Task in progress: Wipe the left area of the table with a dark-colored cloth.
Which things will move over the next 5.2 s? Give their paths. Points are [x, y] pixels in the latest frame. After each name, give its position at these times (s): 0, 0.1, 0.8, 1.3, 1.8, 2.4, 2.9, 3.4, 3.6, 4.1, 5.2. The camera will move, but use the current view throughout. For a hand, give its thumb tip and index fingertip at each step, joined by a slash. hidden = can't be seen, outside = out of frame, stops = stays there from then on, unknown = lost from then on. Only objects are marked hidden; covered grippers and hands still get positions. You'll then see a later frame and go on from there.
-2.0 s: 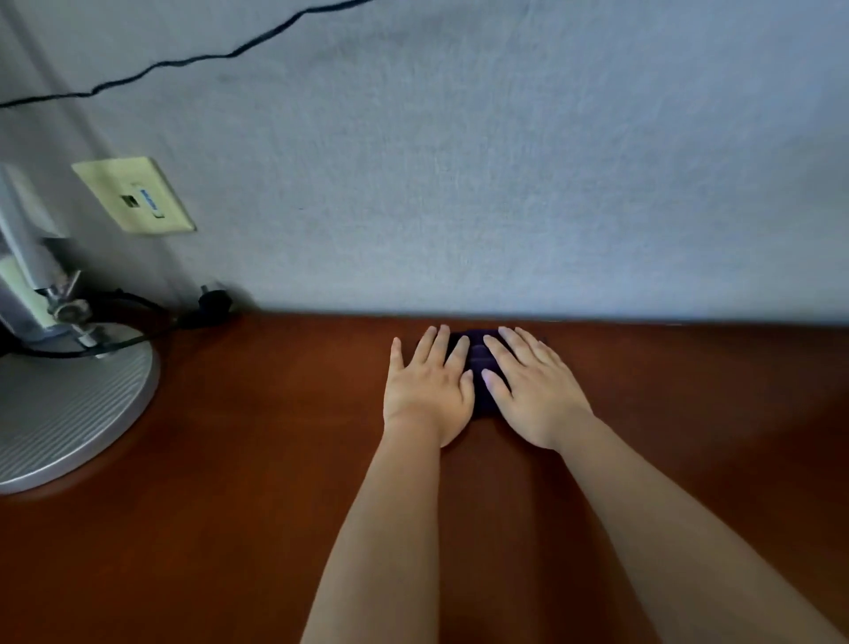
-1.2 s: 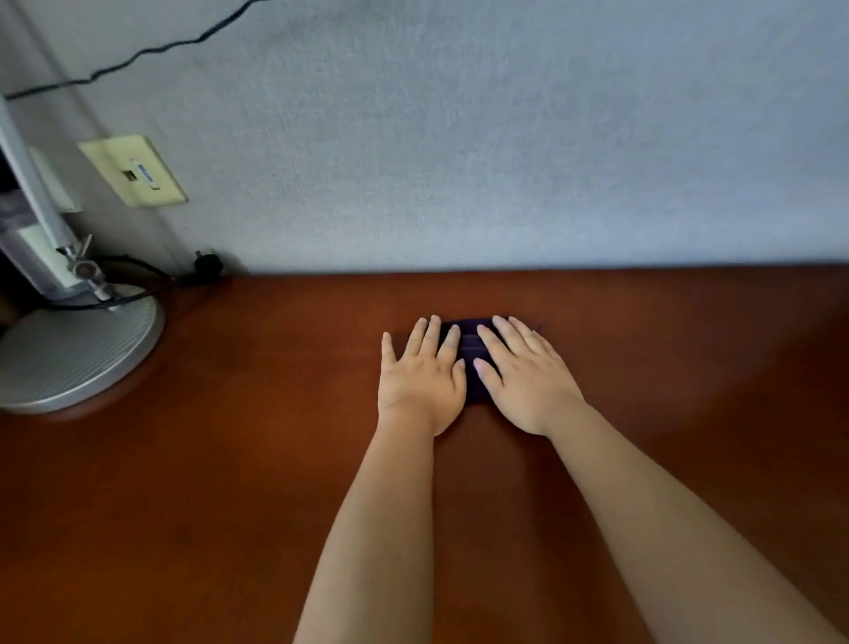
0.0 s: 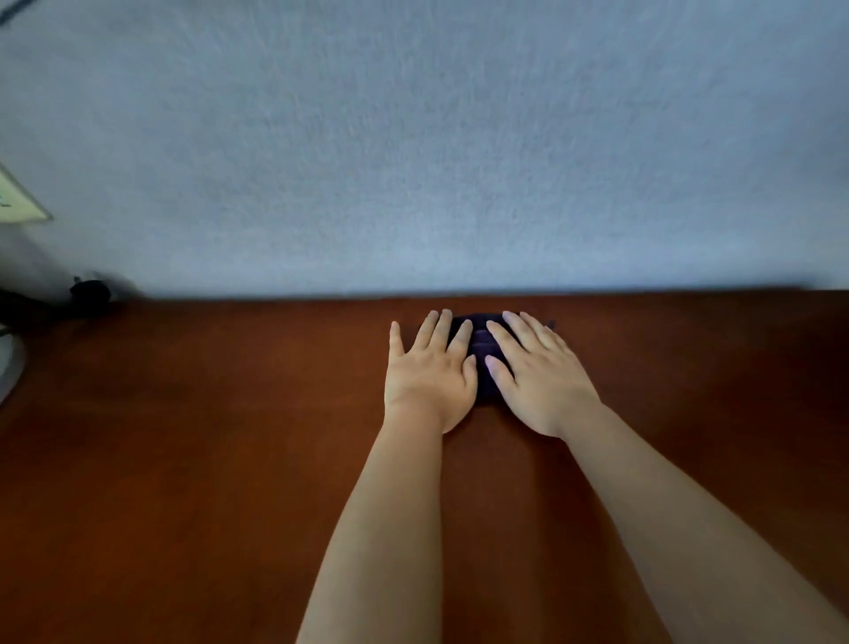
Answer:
dark purple cloth: [479, 359] [481, 337] [522, 464] outside outside [653, 429] [682, 388] outside outside outside outside
left hand: [469, 349]/[464, 311] [472, 330]/[469, 294] [505, 444]/[490, 391] outside outside [631, 416]/[615, 367] [654, 376]/[641, 334] outside/[815, 491] outside outside outside
right hand: [489, 353]/[491, 313] [491, 333]/[493, 296] [529, 443]/[526, 389] outside outside [650, 418]/[643, 368] [677, 385]/[677, 343] outside outside outside outside

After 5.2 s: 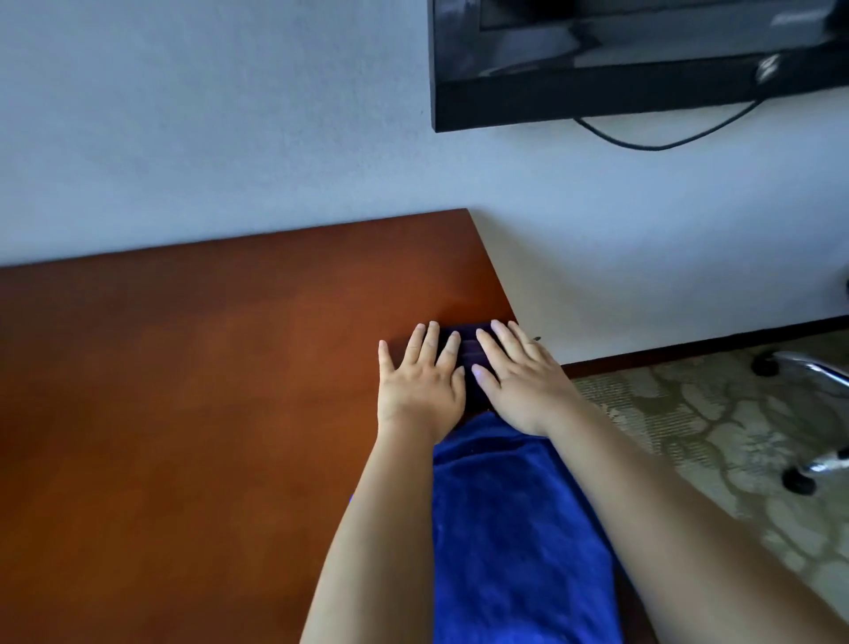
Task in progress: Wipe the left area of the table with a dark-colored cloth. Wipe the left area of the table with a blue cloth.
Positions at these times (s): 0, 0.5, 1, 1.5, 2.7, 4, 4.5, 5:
dark purple cloth: [467, 369] [472, 385] [484, 381] stops
blue cloth: [517, 538] [517, 538] [517, 538] [517, 538] [459, 518] [273, 511] [391, 538] [404, 580]
left hand: [458, 362]/[451, 326] [464, 381]/[456, 342] [469, 422]/[464, 378] [459, 506]/[447, 432] [333, 496]/[304, 466] [140, 463]/[180, 439] [282, 504]/[294, 492] [290, 606]/[297, 606]
right hand: [477, 361]/[480, 324] [481, 380]/[484, 340] [482, 405]/[485, 368] [482, 474]/[494, 403] [500, 504]/[503, 444] [277, 417]/[292, 422] [406, 440]/[412, 426] [403, 478]/[408, 462]

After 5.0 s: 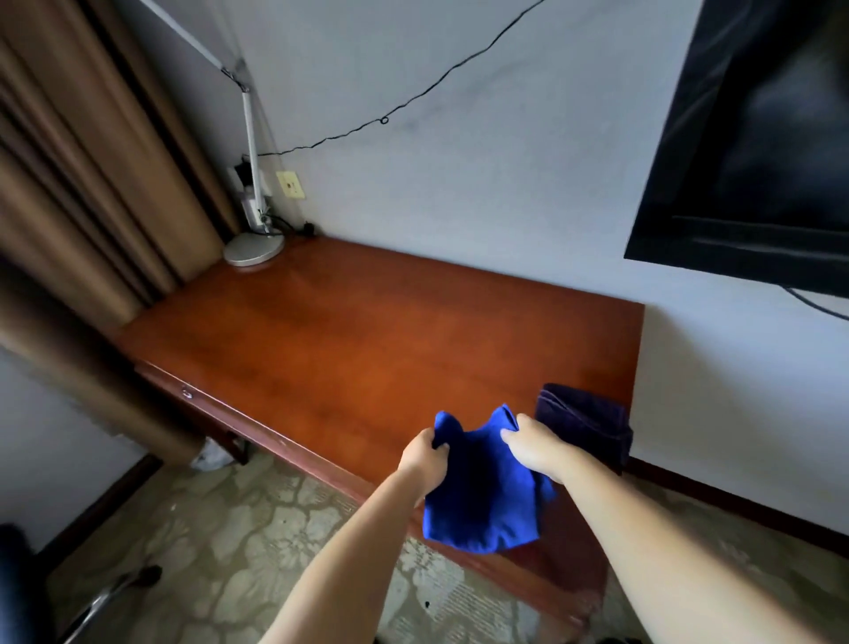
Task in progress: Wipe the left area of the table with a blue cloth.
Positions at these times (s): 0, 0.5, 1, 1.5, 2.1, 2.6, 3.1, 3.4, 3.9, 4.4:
blue cloth: [484, 483] [380, 434] [259, 379] [201, 365] [173, 330] [169, 334] [181, 339] [179, 332] [178, 349] [175, 336]
left hand: [441, 445]/[442, 449] [331, 399]/[332, 409] [201, 352]/[211, 359] [140, 352]/[155, 346] [122, 323]/[133, 316] [111, 321]/[119, 313] [158, 328]/[157, 332] [153, 319]/[149, 321] [153, 336]/[147, 336] [150, 323]/[143, 323]
right hand: [506, 429]/[513, 429] [394, 380]/[401, 380] [263, 326]/[277, 329] [197, 315]/[211, 318] [167, 283]/[182, 283] [166, 294]/[165, 281] [165, 318]/[184, 313] [166, 313]/[181, 305] [168, 329]/[182, 322] [162, 316]/[173, 308]

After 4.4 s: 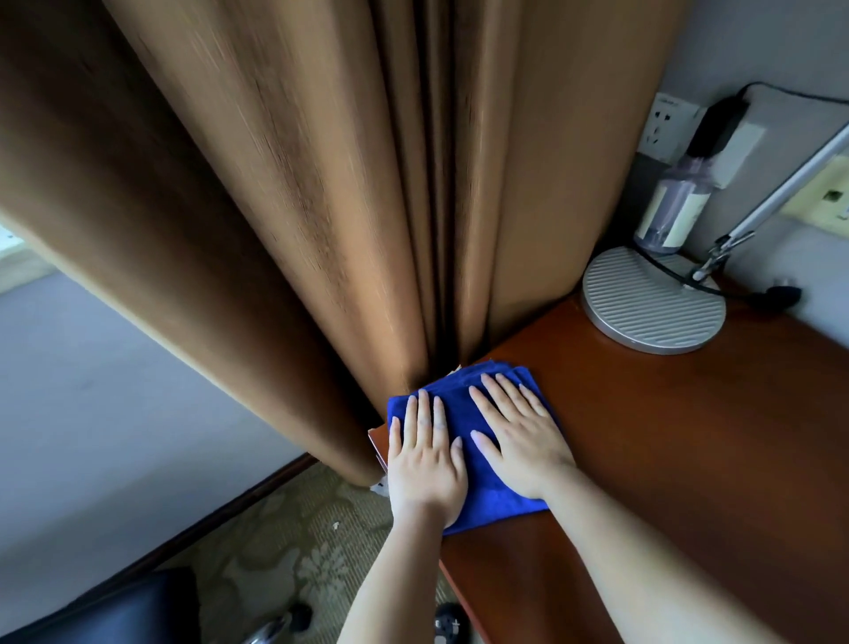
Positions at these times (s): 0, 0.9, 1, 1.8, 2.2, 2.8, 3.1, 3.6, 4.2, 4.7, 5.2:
blue cloth: [470, 446] [468, 505] [462, 494] [463, 470] [500, 506] [524, 389] [525, 406] [538, 454] [529, 352] [536, 381] [568, 484]
left hand: [454, 438]/[430, 409] [453, 501]/[425, 463] [447, 489]/[422, 456] [449, 469]/[429, 441] [488, 508]/[468, 475] [517, 373]/[506, 334] [517, 395]/[504, 350] [532, 440]/[517, 385] [523, 335]/[514, 305] [530, 371]/[520, 330] [566, 478]/[550, 414]
right hand: [477, 429]/[483, 395] [476, 489]/[483, 446] [469, 477]/[474, 429] [475, 460]/[488, 426] [513, 497]/[522, 455] [537, 377]/[547, 336] [539, 395]/[549, 349] [552, 444]/[559, 388] [538, 334]/[554, 299] [545, 366]/[562, 327] [586, 474]/[591, 414]

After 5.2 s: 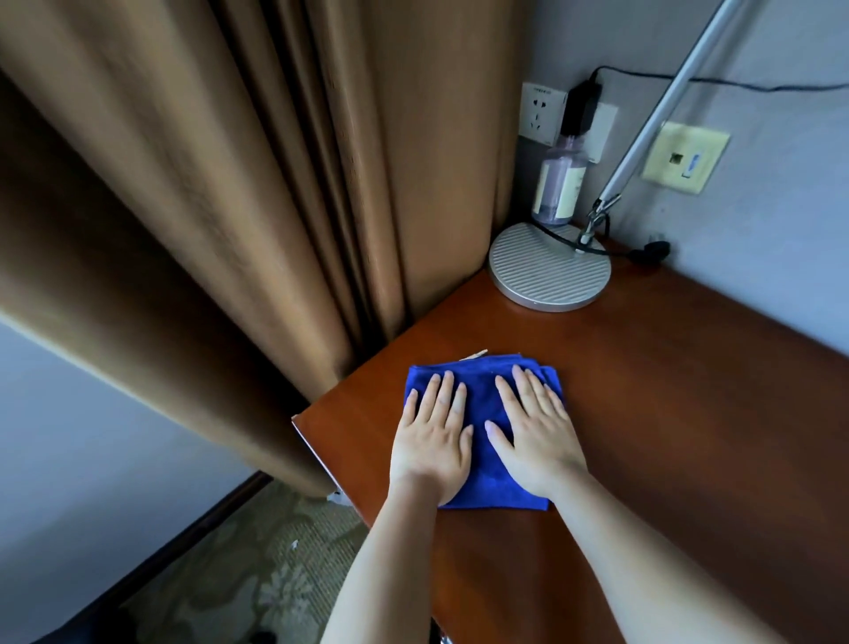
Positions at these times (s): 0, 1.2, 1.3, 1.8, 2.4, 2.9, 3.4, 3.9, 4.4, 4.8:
blue cloth: [480, 433] [523, 497] [529, 507] [543, 407] [542, 405] [493, 484] [492, 368] [477, 421] [443, 479] [434, 397]
left hand: [472, 423]/[462, 373] [518, 486]/[510, 423] [525, 499]/[518, 433] [541, 392]/[539, 349] [535, 388]/[538, 348] [484, 469]/[490, 411] [487, 353]/[489, 319] [470, 410]/[470, 365] [431, 472]/[430, 411] [423, 387]/[420, 345]
right hand: [492, 419]/[500, 370] [542, 489]/[555, 429] [549, 502]/[562, 441] [558, 399]/[573, 358] [554, 394]/[580, 357] [503, 476]/[530, 426] [502, 359]/[521, 324] [489, 417]/[507, 370] [453, 471]/[470, 427] [441, 386]/[452, 346]

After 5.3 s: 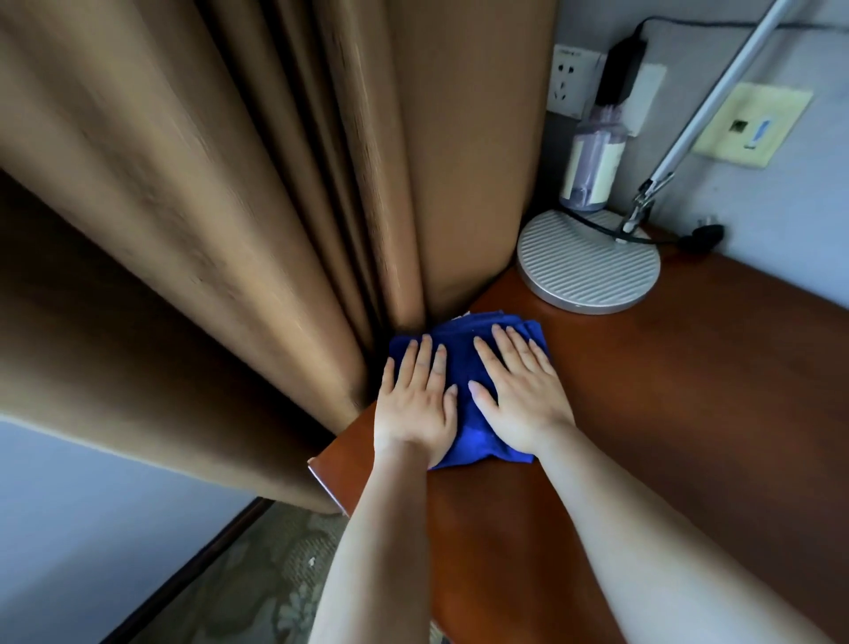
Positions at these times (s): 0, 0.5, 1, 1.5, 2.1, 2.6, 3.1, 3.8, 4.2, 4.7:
blue cloth: [464, 392] [464, 530] [411, 461] [400, 451] [455, 536] [413, 447] [433, 475] [452, 484] [439, 413] [466, 453]
left hand: [453, 383]/[438, 336] [455, 548]/[424, 460] [399, 467]/[366, 409] [385, 453]/[355, 399] [440, 547]/[398, 474] [400, 446]/[368, 395] [422, 479]/[389, 418] [443, 487]/[414, 416] [427, 408]/[409, 357] [450, 450]/[442, 385]
right hand: [476, 379]/[478, 329] [475, 522]/[474, 454] [417, 449]/[401, 387] [408, 439]/[394, 378] [466, 525]/[441, 445] [418, 430]/[402, 373] [444, 464]/[432, 401] [461, 468]/[453, 411] [446, 396]/[443, 347] [481, 448]/[485, 384]

